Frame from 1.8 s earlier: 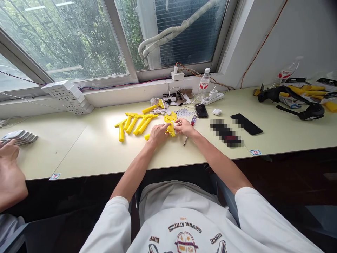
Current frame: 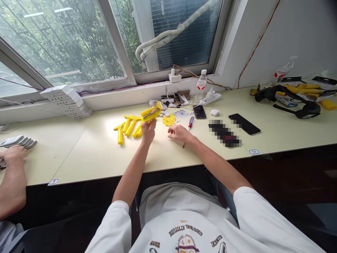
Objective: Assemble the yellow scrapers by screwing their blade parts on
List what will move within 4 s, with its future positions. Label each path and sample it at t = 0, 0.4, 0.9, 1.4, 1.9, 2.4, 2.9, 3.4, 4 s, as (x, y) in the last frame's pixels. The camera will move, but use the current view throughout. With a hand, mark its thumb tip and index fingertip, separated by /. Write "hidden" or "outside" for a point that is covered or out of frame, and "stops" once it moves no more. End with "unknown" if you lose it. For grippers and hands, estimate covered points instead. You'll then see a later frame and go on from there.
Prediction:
yellow scraper with blade: (150, 118) (153, 128) (155, 130) (154, 131) (159, 127) (162, 125) stops
left hand: (156, 119)/(157, 120) (155, 118)/(152, 121) (158, 122)/(156, 123) (158, 123)/(155, 124) (164, 125)/(161, 128) (168, 126)/(163, 130) (167, 126)/(164, 129) (168, 126)/(164, 130) (166, 128)/(162, 132)
right hand: (169, 136)/(170, 134) (168, 136)/(169, 136) (169, 133)/(170, 136) (171, 128)/(169, 129) (171, 125)/(169, 126) (170, 124)/(169, 125) (170, 122)/(171, 123) (169, 122)/(172, 123) (168, 123)/(174, 124)

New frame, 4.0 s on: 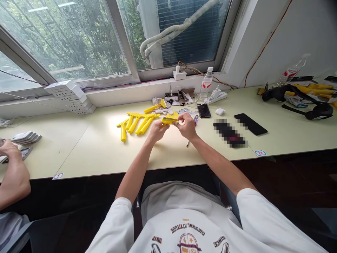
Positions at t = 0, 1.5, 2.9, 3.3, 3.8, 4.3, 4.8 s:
yellow scraper with blade: (165, 124) (162, 134) stops
red-handled screwdriver: (194, 127) (197, 130) (195, 114) (195, 113) (195, 113) (190, 115) (189, 115)
right hand: (172, 121)/(177, 123) (193, 121)/(196, 120) (203, 104)/(205, 109) (203, 103)/(205, 109) (202, 104)/(205, 109) (194, 108)/(199, 109) (192, 110)/(202, 103)

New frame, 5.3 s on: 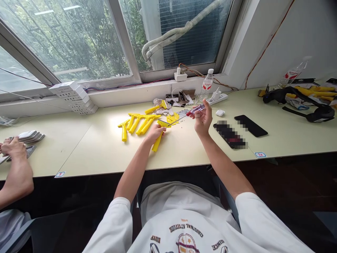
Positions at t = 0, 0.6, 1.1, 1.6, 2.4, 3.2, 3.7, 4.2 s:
right hand: (195, 111)/(201, 101) (195, 111)/(199, 104) stops

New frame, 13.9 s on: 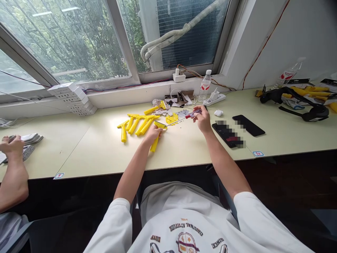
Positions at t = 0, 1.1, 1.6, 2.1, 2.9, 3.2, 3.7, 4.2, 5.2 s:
yellow scraper with blade: (157, 136) (157, 136) (157, 136) (157, 136) (156, 136) (157, 136) (157, 136) (157, 136) (156, 125)
red-handled screwdriver: (186, 117) (186, 117) (185, 118) (186, 117) (185, 117) (186, 118) (185, 117) (186, 118) (188, 126)
right hand: (193, 111)/(194, 110) (192, 112)/(195, 112) (191, 111)/(195, 113) (191, 113)/(194, 109) (189, 112)/(194, 111) (190, 111)/(198, 115) (191, 111)/(194, 111) (193, 109)/(197, 114) (196, 112)/(198, 116)

